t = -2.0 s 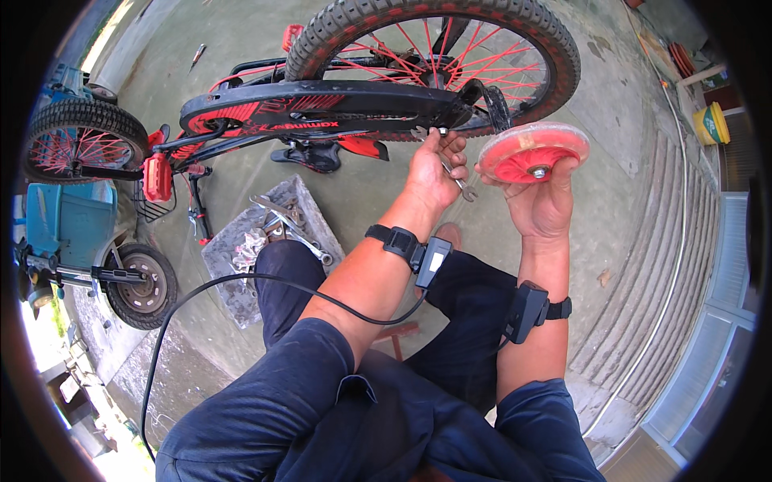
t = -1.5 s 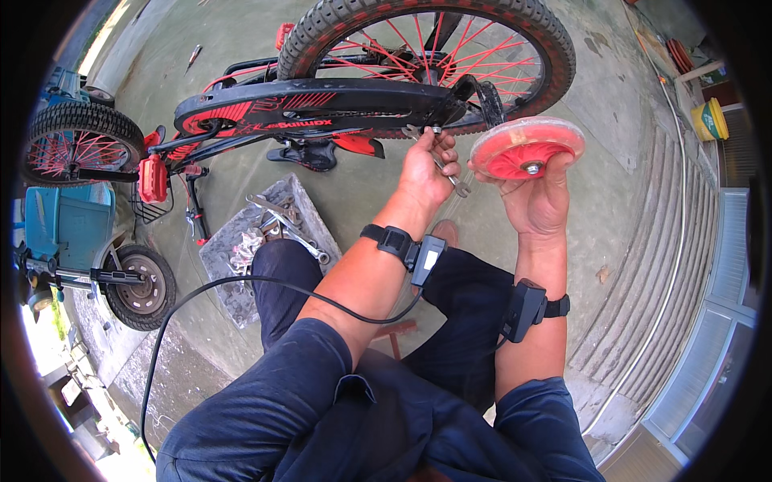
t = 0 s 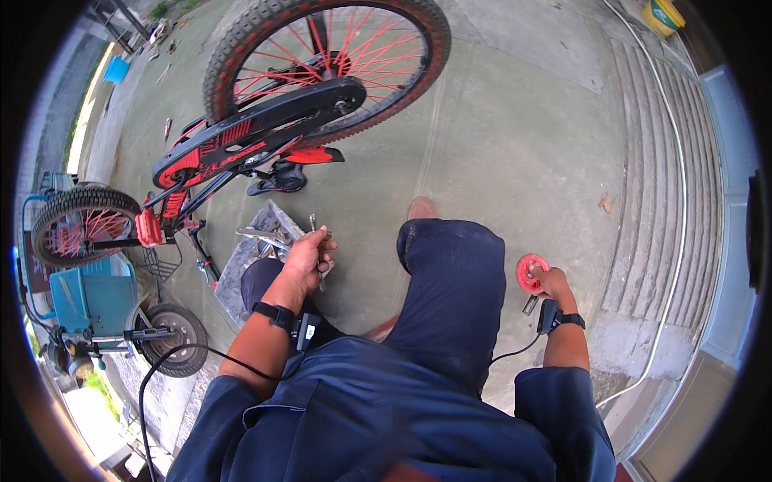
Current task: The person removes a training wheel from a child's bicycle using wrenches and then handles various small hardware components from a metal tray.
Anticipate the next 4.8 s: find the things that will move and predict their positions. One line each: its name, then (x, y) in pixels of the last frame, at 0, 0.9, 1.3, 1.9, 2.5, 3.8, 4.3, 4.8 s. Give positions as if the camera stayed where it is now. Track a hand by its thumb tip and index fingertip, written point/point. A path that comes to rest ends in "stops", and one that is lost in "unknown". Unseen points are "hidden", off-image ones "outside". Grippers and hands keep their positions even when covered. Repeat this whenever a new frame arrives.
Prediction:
red training wheel with black bracket: (532, 274) (546, 248) stops
small open-ended steel wrench: (318, 251) (304, 247) (251, 266) (279, 300) (283, 293) (279, 292) stops
left hand: (324, 228)/(326, 237) (316, 237)/(314, 239) (260, 251)/(258, 252) (268, 272)/(274, 275) (274, 267)/(281, 269) (274, 268)/(280, 271) (281, 268)/(281, 271) (270, 277)/(277, 273)
right hand: (531, 265)/(534, 277) (472, 303)/(479, 297) (488, 217)/(491, 206) unknown

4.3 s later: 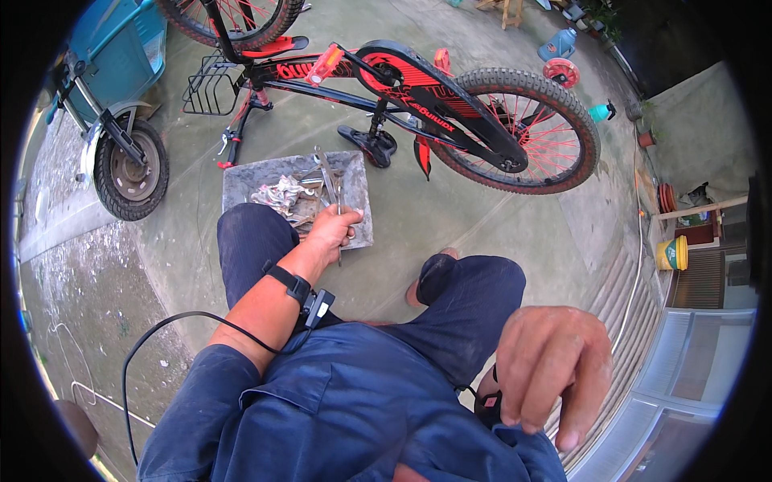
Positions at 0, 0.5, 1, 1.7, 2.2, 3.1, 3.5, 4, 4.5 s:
small open-ended steel wrench: (339, 227) (360, 230) (362, 237) (334, 231) (333, 231) (330, 222) (332, 222) (332, 224) (337, 226)
silver axle nut: hidden (383, 216) (388, 223) (560, 258) (477, 360) hidden hidden hidden hidden
left hand: (365, 214)/(357, 215) (377, 216)/(378, 218) (379, 222)/(386, 225) (349, 205)/(352, 211) (347, 215)/(350, 217) (337, 205)/(343, 204) (339, 206)/(346, 206) (337, 213)/(342, 209) (346, 216)/(350, 212)
right hand: (568, 438)/(552, 437) (404, 230)/(406, 210) (388, 233)/(383, 215) (560, 262)/(560, 256) (482, 355)/(483, 354) (538, 277)/(537, 274) (539, 209)/(539, 202) (513, 173)/(526, 160) (521, 171)/(528, 165)

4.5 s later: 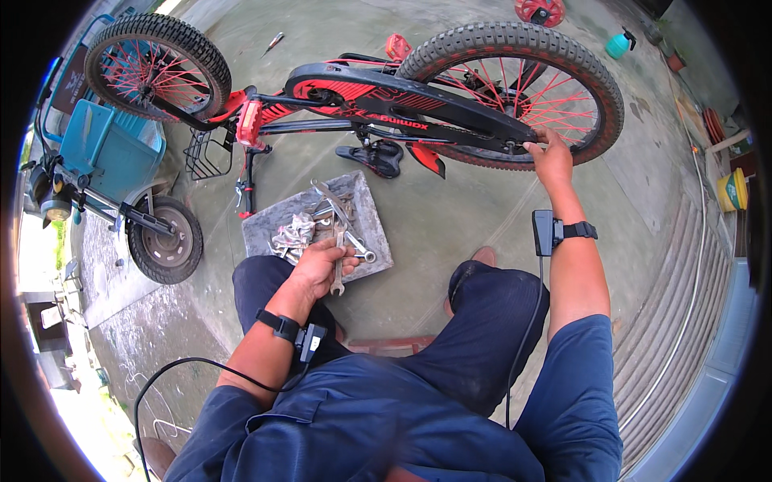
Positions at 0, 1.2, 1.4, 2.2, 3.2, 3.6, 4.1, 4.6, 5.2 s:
small open-ended steel wrench: (338, 260) (269, 270) (275, 262) hidden hidden hidden hidden hidden hidden
rusty drill bit: hidden hidden hidden hidden (328, 233) (328, 233) (311, 240) (292, 247) (261, 213)
crumpled stained white rag: (296, 233) (296, 233) (296, 233) (298, 226) hidden hidden hidden (283, 278) hidden
left hand: (344, 249)/(350, 242) (265, 281)/(264, 274) (280, 288)/(280, 284) (305, 238)/(313, 226) (311, 244)/(315, 240) (311, 247)/(313, 245) (308, 249)/(310, 247) (285, 265)/(291, 263) (244, 238)/(260, 238)
right hand: (529, 145)/(537, 135) (471, 192)/(471, 178) (439, 201)/(440, 188) (411, 213)/(411, 204) (406, 223)/(408, 214) (408, 227)/(411, 219) (402, 226)/(405, 218) (371, 232)/(374, 226) (283, 219)/(283, 207)

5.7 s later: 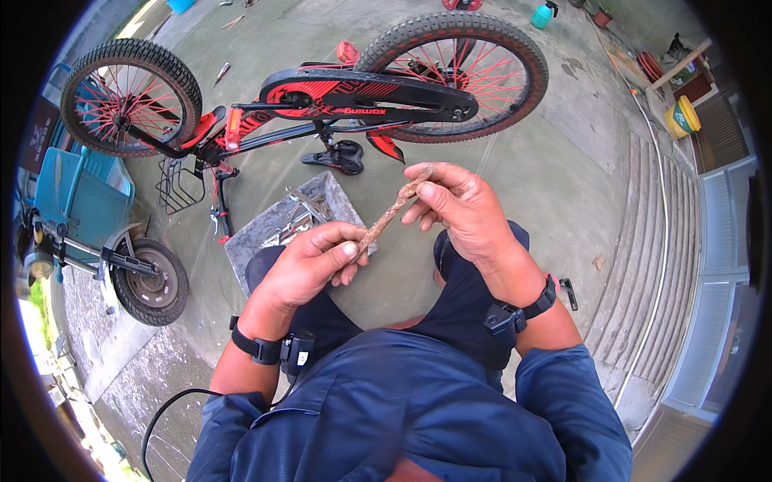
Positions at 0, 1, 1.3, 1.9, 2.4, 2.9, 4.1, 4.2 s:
rusty drill bit: (391, 212) (432, 212) (436, 208) (455, 207) (563, 257) hidden hidden hidden
left hand: (355, 243)/(368, 241) (400, 251)/(400, 230) (403, 249)/(408, 238) (427, 240)/(441, 249) (374, 224)/(384, 228) (316, 225)/(321, 224) (301, 275)/(298, 282) (320, 260)/(313, 269)
right hand: (422, 186)/(404, 174) (476, 197)/(456, 187) (477, 193)/(458, 195) (463, 230)/(438, 218) (560, 264)/(555, 261) (550, 311)/(548, 310) (512, 210)/(508, 215) (555, 227)/(548, 233)

